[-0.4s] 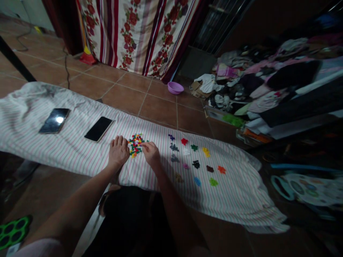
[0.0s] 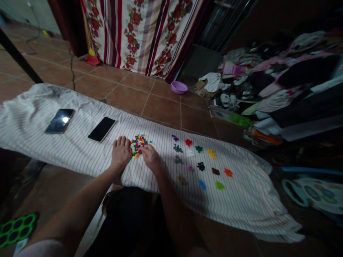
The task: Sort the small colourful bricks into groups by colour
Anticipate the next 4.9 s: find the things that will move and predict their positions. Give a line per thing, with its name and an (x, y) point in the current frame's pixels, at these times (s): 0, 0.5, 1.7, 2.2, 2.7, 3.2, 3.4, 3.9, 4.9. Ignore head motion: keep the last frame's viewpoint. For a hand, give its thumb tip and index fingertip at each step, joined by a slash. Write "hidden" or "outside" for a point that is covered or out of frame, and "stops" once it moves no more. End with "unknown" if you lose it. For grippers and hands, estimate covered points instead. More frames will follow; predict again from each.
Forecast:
small red brick: hidden hidden (139, 150) (148, 145) (184, 139) (190, 140) (190, 141) hidden hidden
right hand: (143, 151)/(137, 150) (142, 152)/(139, 151) (140, 151)/(138, 151) (149, 148)/(148, 147) (183, 142)/(183, 139) (191, 141)/(188, 141) (191, 142)/(188, 141) (166, 142)/(163, 141) (147, 153)/(145, 152)

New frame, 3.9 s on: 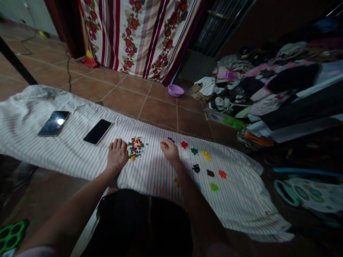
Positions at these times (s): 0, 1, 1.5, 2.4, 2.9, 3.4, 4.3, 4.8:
small green brick: hidden (142, 154) (157, 151) (197, 151) (198, 151) hidden hidden hidden
left hand: (126, 149)/(126, 144) (126, 149)/(127, 145) (126, 149)/(126, 145) (127, 149)/(126, 146) (127, 150)/(127, 145) (126, 149)/(126, 145) (125, 148)/(126, 143) (136, 161)/(129, 147)
right hand: (162, 145)/(160, 144) (143, 156)/(141, 155) (159, 154)/(155, 153) (200, 153)/(196, 150) (200, 153)/(195, 150) (178, 149)/(175, 147) (138, 150)/(135, 146) (145, 152)/(144, 148)

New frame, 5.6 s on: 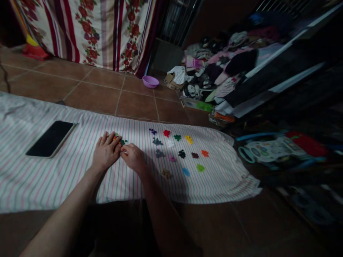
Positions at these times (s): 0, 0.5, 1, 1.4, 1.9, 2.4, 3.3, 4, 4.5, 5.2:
pile of mixed colourful bricks: (121, 142) (117, 147) (121, 144) (121, 144) (121, 145) (126, 143) (114, 149) stops
small light blue brick: (121, 151) (118, 154) (132, 159) (182, 166) (184, 169) (183, 170) hidden hidden hidden hidden
small red brick: hidden hidden hidden hidden hidden hidden hidden hidden (117, 150) (124, 144)
left hand: (119, 146)/(122, 139) (110, 147)/(117, 142) (122, 144)/(123, 138) (126, 151)/(129, 144) (127, 153)/(119, 136) (131, 147)/(131, 143) (108, 157)/(111, 142) (112, 150)/(116, 138) (111, 154)/(115, 143) (107, 146)/(112, 143)
right hand: (122, 153)/(120, 152) (119, 156)/(117, 153) (133, 160)/(132, 160) (185, 169)/(182, 167) (188, 171)/(184, 168) (184, 173)/(183, 168) (132, 153)/(131, 143) (123, 150)/(119, 145) (120, 154)/(115, 150) (126, 146)/(123, 144)

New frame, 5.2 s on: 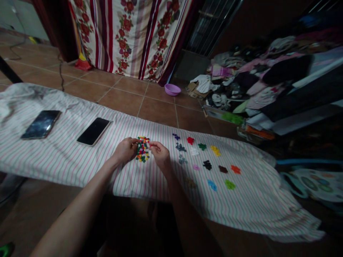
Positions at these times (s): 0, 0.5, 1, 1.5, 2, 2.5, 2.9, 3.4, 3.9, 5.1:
small red brick: (150, 145) (157, 148) (185, 142) (194, 141) (194, 140) (194, 141) (192, 140) hidden hidden hidden
small red brick: hidden hidden hidden hidden hidden hidden hidden hidden (145, 150) (160, 147)
right hand: (151, 147)/(148, 144) (160, 151)/(156, 149) (187, 144)/(184, 142) (199, 143)/(195, 141) (196, 142)/(193, 140) (195, 141)/(193, 141) (195, 140)/(192, 139) (153, 148)/(150, 147) (146, 152)/(143, 151) (164, 149)/(158, 148)

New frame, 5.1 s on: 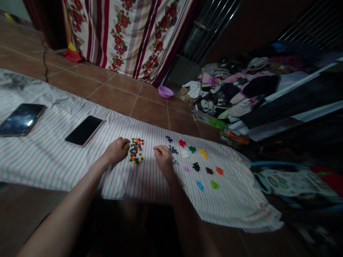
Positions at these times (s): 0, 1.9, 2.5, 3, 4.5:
small red brick: (154, 148) (185, 141) (184, 142) hidden hidden
right hand: (158, 151)/(152, 150) (186, 144)/(182, 140) (186, 144)/(182, 141) (176, 144)/(171, 141) (142, 156)/(137, 157)

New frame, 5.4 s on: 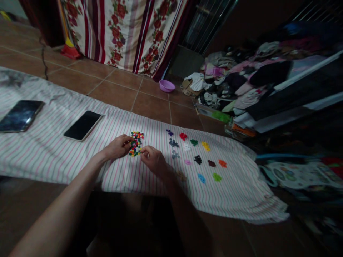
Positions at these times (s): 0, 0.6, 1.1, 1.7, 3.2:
small green brick: (140, 151) (165, 145) (193, 140) (196, 139) hidden
right hand: (142, 155)/(140, 154) (167, 148)/(165, 146) (195, 141)/(192, 139) (198, 140)/(195, 140) (137, 156)/(133, 156)

